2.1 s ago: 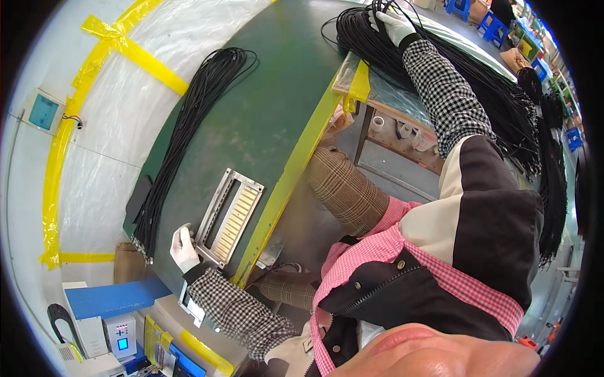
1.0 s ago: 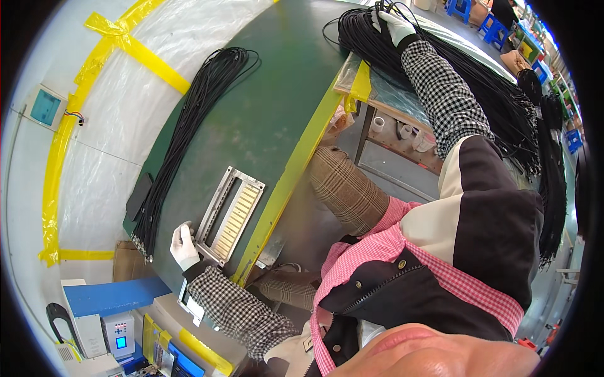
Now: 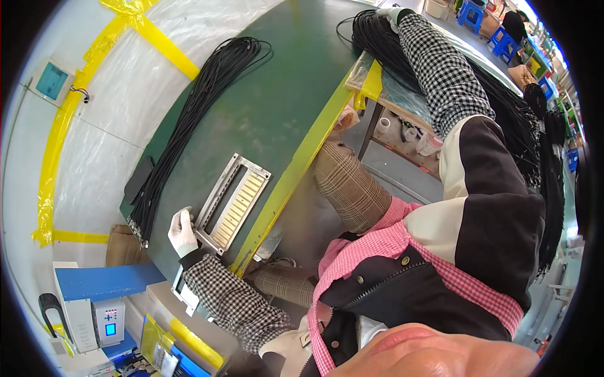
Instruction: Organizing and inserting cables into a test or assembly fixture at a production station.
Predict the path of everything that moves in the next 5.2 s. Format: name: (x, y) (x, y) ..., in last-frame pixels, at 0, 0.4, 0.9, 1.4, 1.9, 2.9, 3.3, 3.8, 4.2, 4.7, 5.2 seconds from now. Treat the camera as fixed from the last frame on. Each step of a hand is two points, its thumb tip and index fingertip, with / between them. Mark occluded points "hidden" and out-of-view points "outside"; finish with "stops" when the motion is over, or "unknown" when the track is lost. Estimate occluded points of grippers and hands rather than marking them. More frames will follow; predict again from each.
hinged metal cable fixture: (227, 213) (227, 213) (228, 210) (211, 204) (218, 270) (218, 270) (218, 270) (218, 270) (237, 248) (237, 230) (237, 230)
small bunch of black cables: hidden (443, 58) (441, 35) (437, 6) (322, 60) (204, 61) (267, 134) (269, 146) (264, 138) stops
left hand: (185, 211)/(190, 208) (205, 230)/(188, 214) (229, 249)/(192, 224) (232, 230)/(190, 234) (194, 244)/(154, 253) (109, 277)/(111, 267) (218, 183)/(214, 184) (261, 283)/(256, 303) (293, 263)/(296, 262) (257, 235)/(208, 238) (249, 208)/(199, 202)
right hand: (379, 6)/(382, 16) (427, 18)/(420, 24) (494, 57)/(483, 38) (357, 83)/(334, 63) (357, 127)/(336, 104) (336, 56)/(318, 41) (264, 91)/(243, 81) (261, 173)/(241, 165) (255, 164)/(234, 159) (262, 155)/(249, 154) (241, 151)/(235, 152)

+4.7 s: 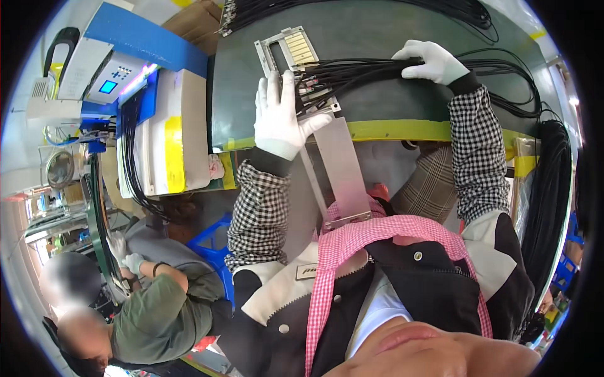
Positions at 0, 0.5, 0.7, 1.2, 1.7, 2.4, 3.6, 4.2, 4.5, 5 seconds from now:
small bunch of black cables: (425, 69) (439, 70) (427, 62) (441, 60) (440, 47) stops
single black cable: hidden hidden hidden hidden hidden (342, 74) (337, 81) stops
left hand: (331, 118)/(288, 73) (354, 92)/(320, 38) (349, 75)/(334, 40) (311, 93)/(300, 78) (304, 79)/(297, 66) (302, 90)/(300, 75) (318, 103)/(307, 82) (307, 81)/(300, 67) (326, 78)/(318, 70) (326, 82)/(320, 85)
right hand: (410, 73)/(398, 59) (402, 50)/(392, 44) (397, 34)/(398, 22) (370, 58)/(365, 43) (359, 53)/(357, 47) (357, 89)/(344, 73) (356, 75)/(348, 68) (365, 85)/(348, 73) (338, 72)/(328, 57) (340, 81)/(339, 73)

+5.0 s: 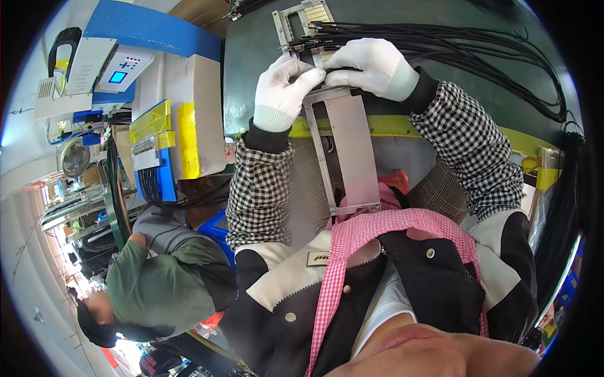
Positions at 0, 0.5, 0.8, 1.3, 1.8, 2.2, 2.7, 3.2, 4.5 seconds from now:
single black cable: (328, 70) (342, 65) (334, 67) (330, 69) (339, 70) (334, 69) hidden hidden (338, 70)
left hand: (319, 76)/(316, 78) (299, 74)/(303, 77) (291, 77)/(290, 73) (293, 88)/(290, 75) (317, 86)/(314, 72) (318, 81)/(314, 69) (322, 61)/(315, 63) (320, 59)/(312, 62) (293, 72)/(291, 64)
right hand: (334, 74)/(334, 66) (370, 65)/(373, 62) (352, 65)/(348, 57) (346, 65)/(345, 58) (371, 60)/(370, 52) (360, 70)/(345, 62) (340, 58)/(328, 42) (333, 69)/(328, 60) (346, 56)/(343, 49)

